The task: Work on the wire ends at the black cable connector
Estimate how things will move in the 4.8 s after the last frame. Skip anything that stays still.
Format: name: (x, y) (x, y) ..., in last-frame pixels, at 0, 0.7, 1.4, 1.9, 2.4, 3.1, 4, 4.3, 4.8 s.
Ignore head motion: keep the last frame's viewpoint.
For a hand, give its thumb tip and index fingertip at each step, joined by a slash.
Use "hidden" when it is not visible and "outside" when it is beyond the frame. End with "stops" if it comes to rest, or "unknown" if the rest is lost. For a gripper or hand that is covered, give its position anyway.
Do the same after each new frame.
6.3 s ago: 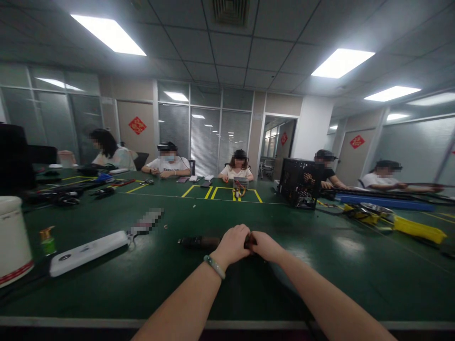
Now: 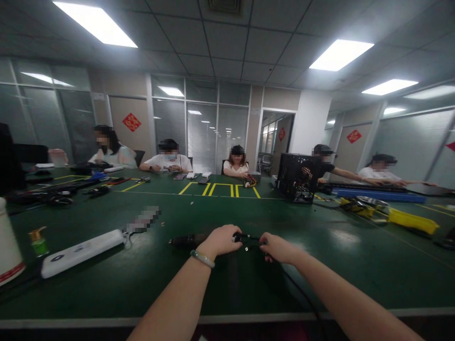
black electric screwdriver: (200, 241) (201, 239) (203, 240) (204, 241) (203, 243) (202, 243) (204, 242) (210, 239) (209, 237)
black power cable: (287, 274) (272, 267) (274, 276) (274, 274) (272, 275) (271, 273) (274, 277) (278, 275) (275, 273)
left hand: (241, 244)/(241, 235) (241, 241)/(241, 235) (242, 241)/(242, 236) (243, 244)/(245, 241) (243, 243)/(244, 241) (244, 243)/(244, 241) (246, 243)/(243, 239) (251, 247)/(248, 242) (247, 242)/(247, 239)
right hand: (262, 247)/(260, 244) (247, 241)/(250, 242) (251, 243)/(250, 243) (253, 245)/(252, 246) (249, 244)/(249, 245) (246, 245)/(246, 244) (251, 244)/(248, 244) (255, 245)/(254, 245) (253, 242)/(251, 242)

